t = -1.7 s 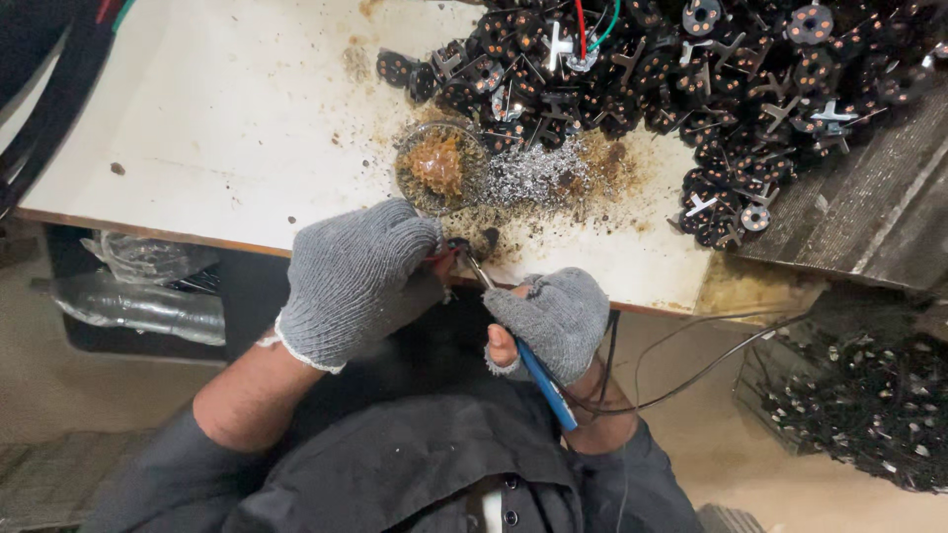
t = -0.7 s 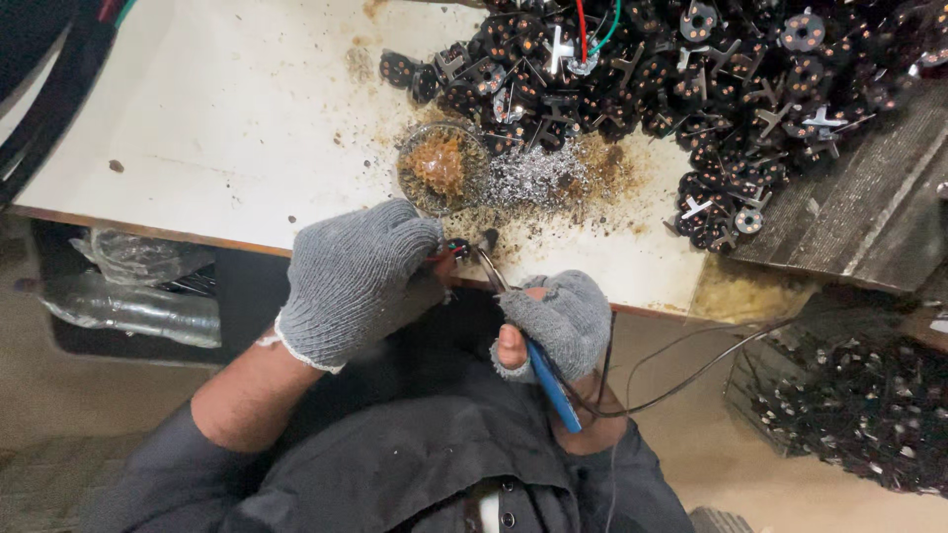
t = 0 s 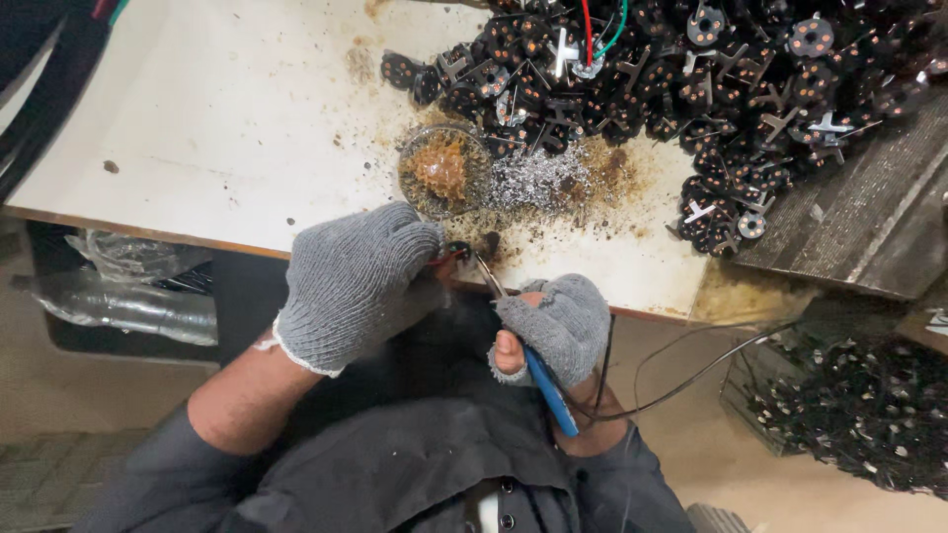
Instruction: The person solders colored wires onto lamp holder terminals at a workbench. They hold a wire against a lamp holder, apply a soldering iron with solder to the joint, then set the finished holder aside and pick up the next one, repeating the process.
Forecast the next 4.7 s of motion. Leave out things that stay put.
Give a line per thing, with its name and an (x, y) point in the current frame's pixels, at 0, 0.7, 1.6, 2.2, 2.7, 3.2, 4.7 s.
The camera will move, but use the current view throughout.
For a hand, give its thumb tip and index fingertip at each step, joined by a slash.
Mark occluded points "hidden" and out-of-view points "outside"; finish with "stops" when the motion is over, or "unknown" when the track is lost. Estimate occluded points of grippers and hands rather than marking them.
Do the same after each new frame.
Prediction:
blue-handled soldering iron: (526, 348) (533, 345) (522, 294) (582, 287) (529, 298) (638, 190) (527, 322)
right hand: (489, 329)/(499, 308) (499, 328)/(514, 307) (471, 265)/(469, 249) (508, 264)/(578, 251) (473, 272)/(485, 263) (563, 160)/(644, 132) (498, 279)/(494, 286)

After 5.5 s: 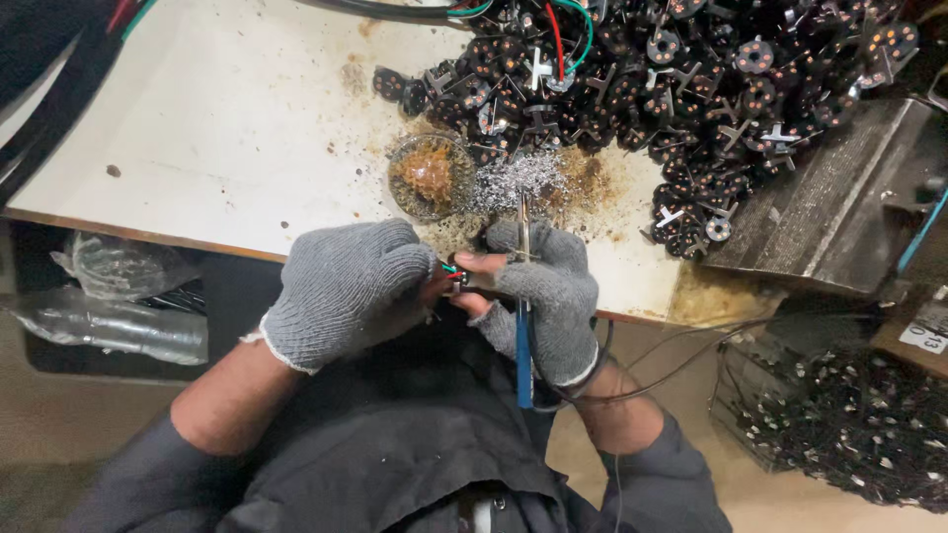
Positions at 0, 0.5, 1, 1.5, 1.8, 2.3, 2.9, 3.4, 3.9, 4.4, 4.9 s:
blue-handled soldering iron: (523, 306) (559, 304) (539, 218) (524, 288) (520, 292) (561, 296) (563, 299) (539, 332) (561, 328) (570, 302) (556, 285)
round black lamp holder: (459, 277) (483, 273) hidden hidden hidden hidden hidden hidden hidden hidden hidden
black cable with red and green wires: (441, 275) (385, 295) hidden hidden hidden hidden hidden hidden hidden hidden hidden
black cable with red and green wires: hidden hidden hidden (80, 55) (31, 65) (438, 302) (448, 307) (445, 284) (438, 311) (417, 280) (429, 279)
left hand: (434, 291)/(412, 282) (332, 320)/(347, 286) (572, 357)/(579, 321) (62, 142)/(39, 122) (26, 119)/(20, 99) (429, 328)/(433, 293) (421, 326)/(435, 305) (429, 308)/(430, 284) (451, 316)/(443, 308) (441, 293)/(426, 279) (440, 298)/(438, 275)
right hand: (451, 297)/(465, 258) (473, 299)/(547, 263) (496, 268)/(507, 247) (484, 256)/(483, 230) (482, 255)/(482, 228) (488, 292)/(555, 262) (473, 294)/(504, 278) (471, 305)/(480, 299) (474, 316)/(483, 311) (478, 292)/(513, 274) (477, 283)/(545, 249)

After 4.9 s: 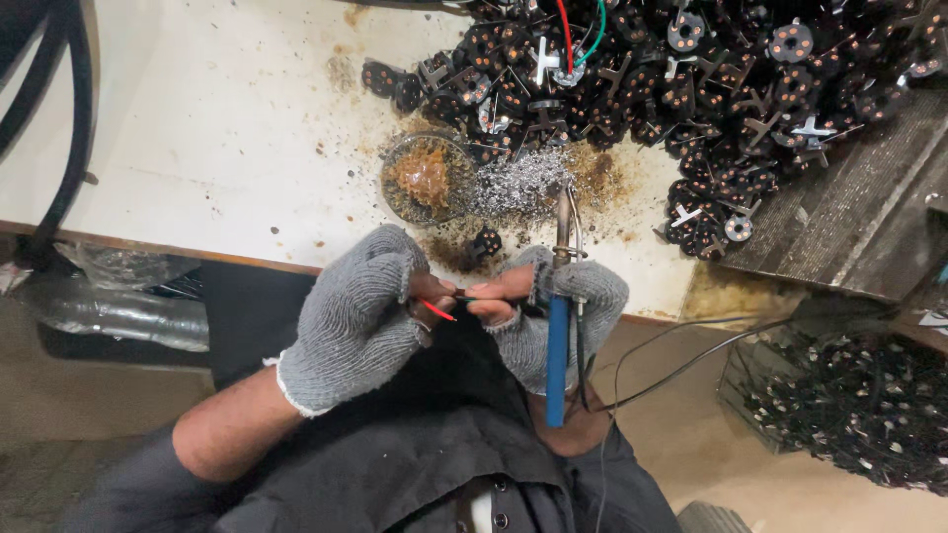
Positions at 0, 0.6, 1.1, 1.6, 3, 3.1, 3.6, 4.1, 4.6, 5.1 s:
blue-handled soldering iron: (560, 306) (550, 320) (542, 288) (532, 291) (531, 359) (531, 359) (532, 359) (530, 362) (515, 362) (510, 358)
round black lamp holder: (486, 243) (486, 243) (486, 238) (477, 253) (460, 264) stops
black cable with red and green wires: (422, 301) (432, 312) (325, 198) (329, 204) (439, 282) stops
left hand: (435, 320)/(431, 297) (431, 329)/(423, 308) (365, 210)/(344, 201) (377, 200)/(343, 208) (446, 286)/(424, 279) (446, 294)/(423, 280) (443, 303)/(427, 283) (445, 300)/(425, 285) (442, 297)/(420, 282) (439, 292)/(419, 280)
right hand: (474, 303)/(548, 268) (466, 317)/(522, 288) (497, 248)/(526, 250) (475, 267)/(503, 279) (494, 344)/(499, 313) (497, 342)/(501, 314) (500, 339)/(502, 312) (490, 344)/(496, 322) (474, 352)/(477, 330) (473, 352)/(484, 328)

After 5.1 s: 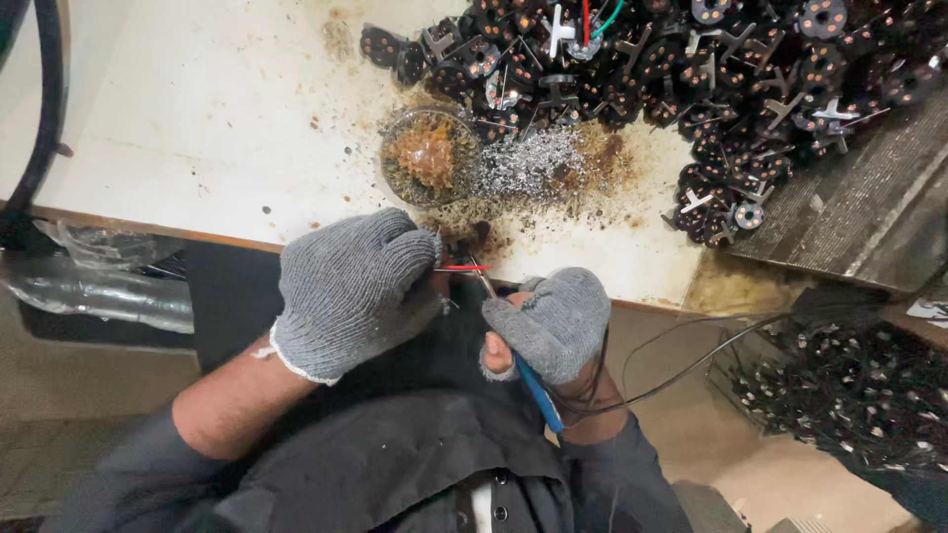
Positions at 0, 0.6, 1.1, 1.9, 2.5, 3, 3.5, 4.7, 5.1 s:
blue-handled soldering iron: (515, 348) (520, 355) (516, 352) (527, 345) (523, 337) (552, 309) (545, 268) (573, 301) (567, 309)
black cable with red and green wires: (437, 268) (435, 269) (439, 267) (439, 267) (437, 265) (439, 265) (438, 264) (458, 285) (445, 292)
left hand: (442, 278)/(421, 265) (440, 286)/(421, 265) (447, 283)/(421, 267) (444, 282)/(421, 265) (443, 276)/(422, 261) (442, 276)/(425, 261) (441, 284)/(426, 258) (455, 304)/(458, 283) (462, 316)/(453, 294)
right hand: (476, 341)/(488, 316) (485, 344)/(493, 319) (482, 337)/(483, 317) (496, 335)/(502, 313) (484, 317)/(489, 292) (545, 278)/(539, 269) (473, 264)/(534, 233) (487, 297)/(520, 281) (490, 299)/(526, 283)

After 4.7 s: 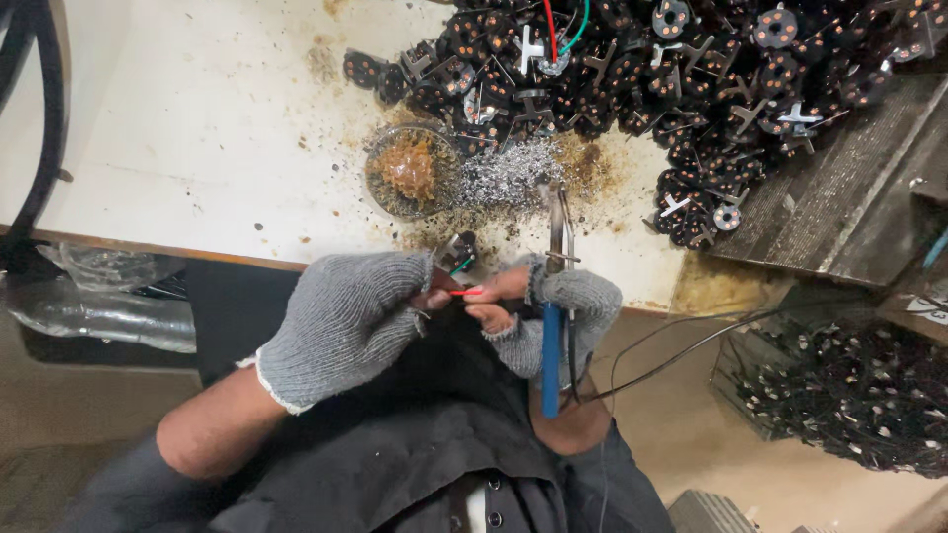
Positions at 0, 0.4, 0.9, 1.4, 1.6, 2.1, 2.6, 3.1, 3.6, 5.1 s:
blue-handled soldering iron: (552, 303) (545, 311) (536, 325) (557, 346) (586, 276) (570, 279) (551, 323) (558, 324) (547, 319) (504, 295)
round black lamp holder: (462, 249) (457, 246) (450, 250) (376, 258) (322, 102) (335, 93) (417, 283) (449, 287) (459, 292) (446, 254)
black cable with red and green wires: (441, 292) (428, 298) (415, 308) (375, 326) (300, 183) (317, 173) (353, 332) (413, 345) (422, 353) (436, 266)
left hand: (438, 309)/(440, 290) (445, 320)/(436, 300) (437, 331)/(422, 313) (402, 317)/(376, 322) (356, 202)/(326, 194) (371, 185)/(341, 180) (395, 385)/(370, 361) (437, 382)/(419, 355) (435, 390)/(426, 366) (430, 286)/(409, 270)
right hand: (470, 302)/(501, 286) (472, 303)/(505, 287) (463, 325)/(492, 311) (469, 304)/(491, 293) (508, 256)/(579, 256) (501, 249)/(556, 254) (460, 298)/(499, 279) (474, 325)/(522, 298) (467, 310)/(522, 294) (453, 284)/(462, 272)

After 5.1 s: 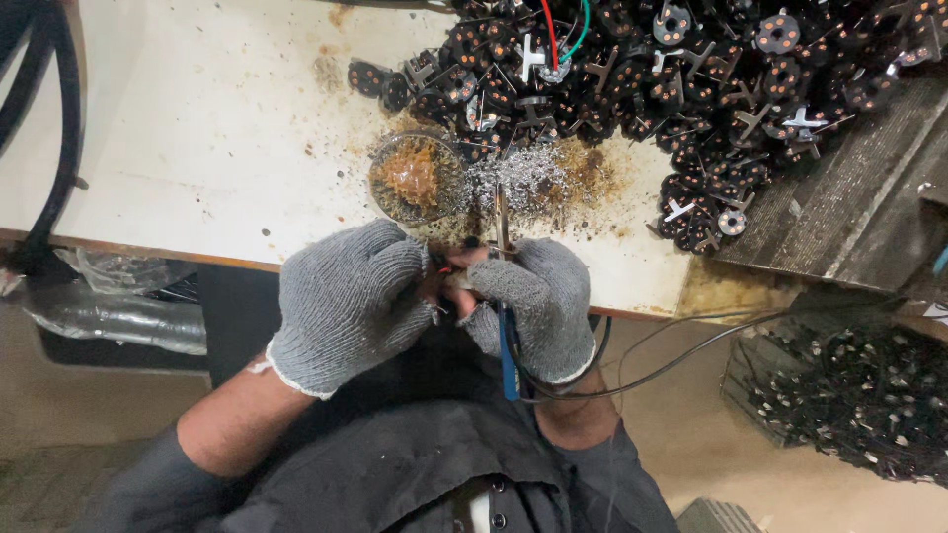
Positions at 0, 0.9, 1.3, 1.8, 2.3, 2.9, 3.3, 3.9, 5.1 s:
blue-handled soldering iron: (505, 301) (502, 353) (498, 357) (500, 360) (497, 360) (495, 362) (511, 349) (540, 329) (516, 317)
round black lamp holder: (449, 259) (436, 260) (439, 261) (436, 260) (430, 258) (433, 262) (440, 266) (436, 277) (438, 275)
black cable with red and green wires: (438, 271) (428, 269) (431, 268) (428, 269) (422, 269) (425, 273) (428, 275) stops
right hand: (455, 289)/(464, 277) (476, 339)/(475, 314) (468, 340)/(469, 317) (467, 341)/(469, 313) (467, 345)/(467, 321) (465, 344)/(464, 324) (481, 340)/(495, 316) (501, 337)/(527, 287) (470, 282)/(477, 274)

